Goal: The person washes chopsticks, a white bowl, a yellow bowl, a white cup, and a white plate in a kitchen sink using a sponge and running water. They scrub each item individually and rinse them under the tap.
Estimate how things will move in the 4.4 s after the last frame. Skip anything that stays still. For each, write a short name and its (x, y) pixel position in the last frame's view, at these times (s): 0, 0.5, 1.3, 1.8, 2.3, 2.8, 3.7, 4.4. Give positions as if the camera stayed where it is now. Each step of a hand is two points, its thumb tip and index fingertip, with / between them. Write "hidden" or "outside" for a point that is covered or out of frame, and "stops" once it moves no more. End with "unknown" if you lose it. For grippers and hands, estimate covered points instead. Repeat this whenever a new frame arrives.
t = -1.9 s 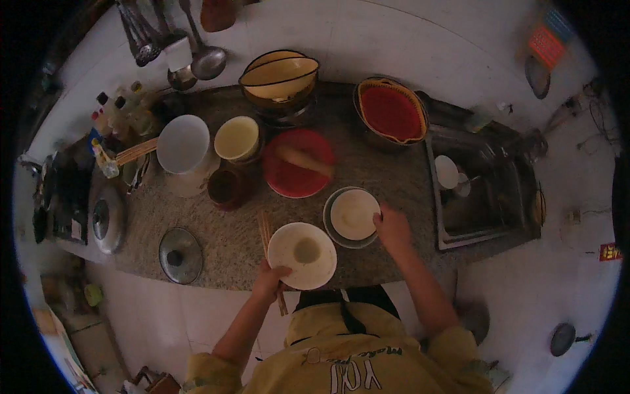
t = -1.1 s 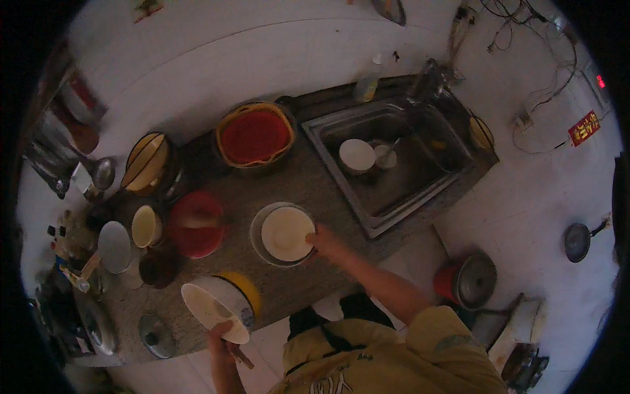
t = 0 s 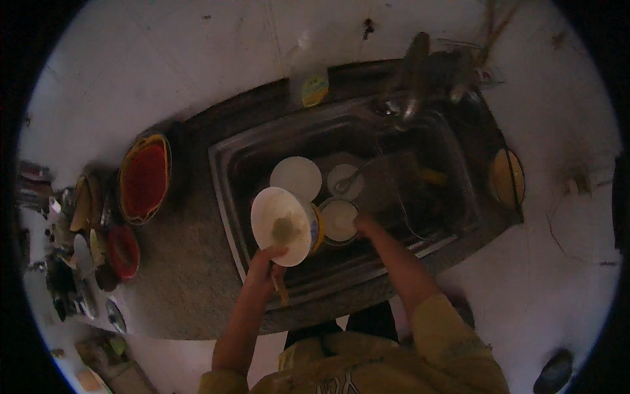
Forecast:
bunch of wooden chopsticks: (280, 284) (298, 232) (320, 214) (318, 232) (323, 225) (324, 212) (365, 186) (354, 163)
white bowl with blue pattern: (283, 227) (327, 219) (349, 220) (347, 219) (348, 207) (353, 203) stops
small white bowl with spoon: (345, 181) (345, 181) (345, 181) (344, 180) (371, 170) (378, 173) stops
left hand: (283, 250)/(285, 245) (314, 238)/(313, 227) (333, 231)/(331, 218) (331, 231)/(328, 231) (332, 214)/(332, 218) (322, 230)/(325, 231) (370, 165)/(374, 166) (348, 141)/(346, 136)
right hand: (352, 221)/(353, 218) (344, 215)/(340, 206) (359, 192)/(356, 192) (356, 184)/(352, 189) (360, 171)/(361, 183) (384, 128)/(378, 114) (364, 124)/(350, 127) (363, 140)/(340, 145)

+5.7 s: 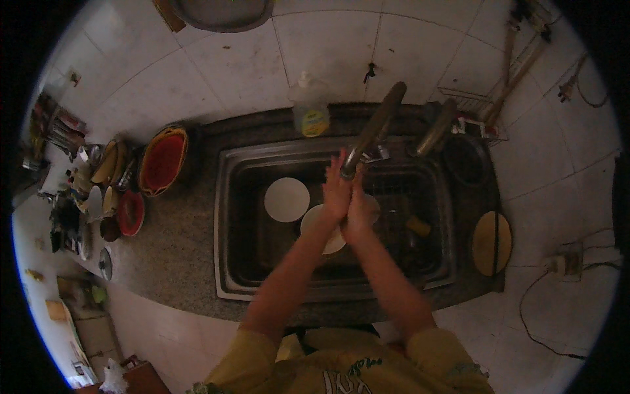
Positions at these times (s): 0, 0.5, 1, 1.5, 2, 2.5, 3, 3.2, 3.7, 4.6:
bunch of wooden chopsticks: hidden (356, 174) (324, 200) (346, 212) (338, 217) (325, 207) (330, 210) (331, 209) (328, 212) (342, 218)
left hand: (354, 183)/(351, 163) (339, 184)/(335, 169) (304, 221)/(309, 222) (326, 239)/(328, 244) (317, 248)/(317, 252) (302, 235)/(308, 242) (302, 241)/(306, 251) (302, 240)/(305, 250) (314, 229)/(321, 236) (323, 242)/(323, 240)
right hand: (358, 175)/(345, 175) (352, 174)/(340, 170) (349, 165)/(346, 163) (372, 160)/(365, 167) (364, 165)/(359, 171) (343, 178)/(336, 184) (376, 156)/(373, 153) (376, 157)/(370, 154) (334, 181)/(329, 186) (378, 157)/(364, 169)

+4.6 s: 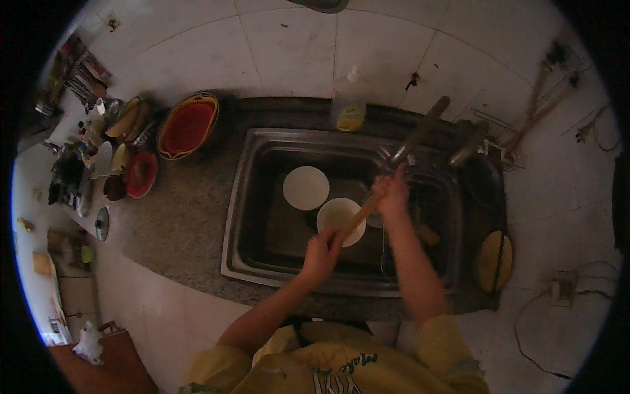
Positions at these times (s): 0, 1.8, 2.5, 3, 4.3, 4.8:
left hand: (342, 234)/(341, 232) (374, 201)/(375, 198) (382, 155)/(381, 153) (383, 182)/(382, 184) (399, 171)/(394, 173) (380, 196)/(385, 191)
right hand: (404, 163)/(389, 171) (394, 159)/(374, 158) (350, 233)/(353, 231) (343, 239)/(347, 245) (350, 226)/(351, 233) (338, 249)/(340, 255)

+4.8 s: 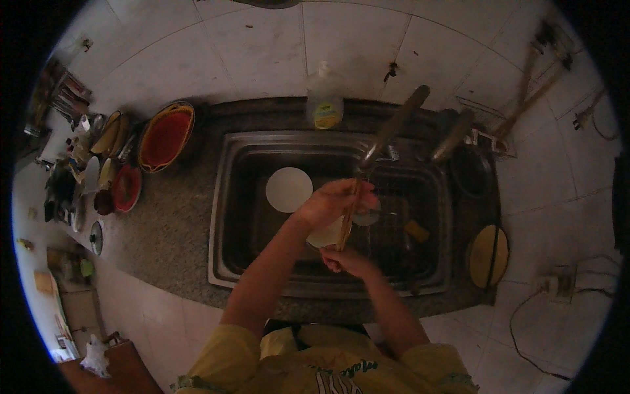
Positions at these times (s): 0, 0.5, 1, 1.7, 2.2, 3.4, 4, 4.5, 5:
bunch of wooden chopsticks: (348, 215) (346, 213) (352, 211) (352, 212) (352, 188) (314, 138) (257, 165) (87, 228) (91, 182)
left hand: (360, 196)/(366, 190) (358, 190)/(364, 186) (369, 161)/(375, 170) (370, 176)/(371, 180) (364, 196)/(358, 204) (258, 227)/(249, 209) (133, 295)/(133, 289) (90, 247)/(83, 232) (86, 190)/(88, 184)
right hand: (323, 251)/(327, 257) (335, 239)/(331, 241) (333, 241)/(332, 248) (335, 237)/(334, 239) (370, 201)/(364, 191) (303, 174)/(306, 176) (234, 168)/(251, 163) (77, 226)/(81, 227) (110, 226)/(115, 226)

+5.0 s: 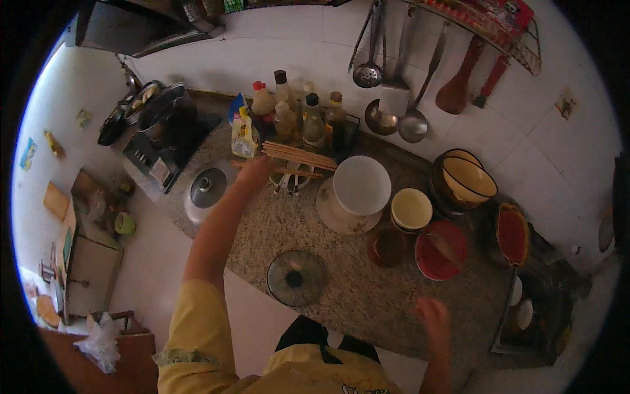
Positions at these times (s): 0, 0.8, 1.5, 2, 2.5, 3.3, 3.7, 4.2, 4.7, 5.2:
right hand: (424, 302)/(419, 301) (289, 318)/(289, 314) outside outside (125, 393)/(128, 393) (126, 391)/(128, 390) outside outside outside outside

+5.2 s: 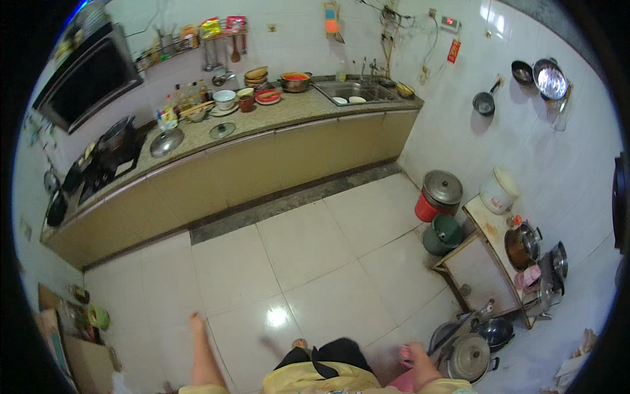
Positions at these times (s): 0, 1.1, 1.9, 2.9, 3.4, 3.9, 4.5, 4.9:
steel wool scourer: hidden (374, 103) (374, 103) (371, 118) (347, 102) (352, 104) (359, 107) (355, 103)
left hand: (195, 312)/(194, 311) (346, 126)/(345, 129) (342, 115)/(341, 120) (345, 114)/(343, 115) (351, 106)/(350, 107) stops
right hand: (406, 343)/(403, 344) (387, 153)/(388, 156) (385, 103)/(384, 104) (374, 115)/(370, 114) (351, 100)/(349, 100) (355, 103)/(353, 102) (356, 104)/(355, 105) (355, 95)/(355, 96)

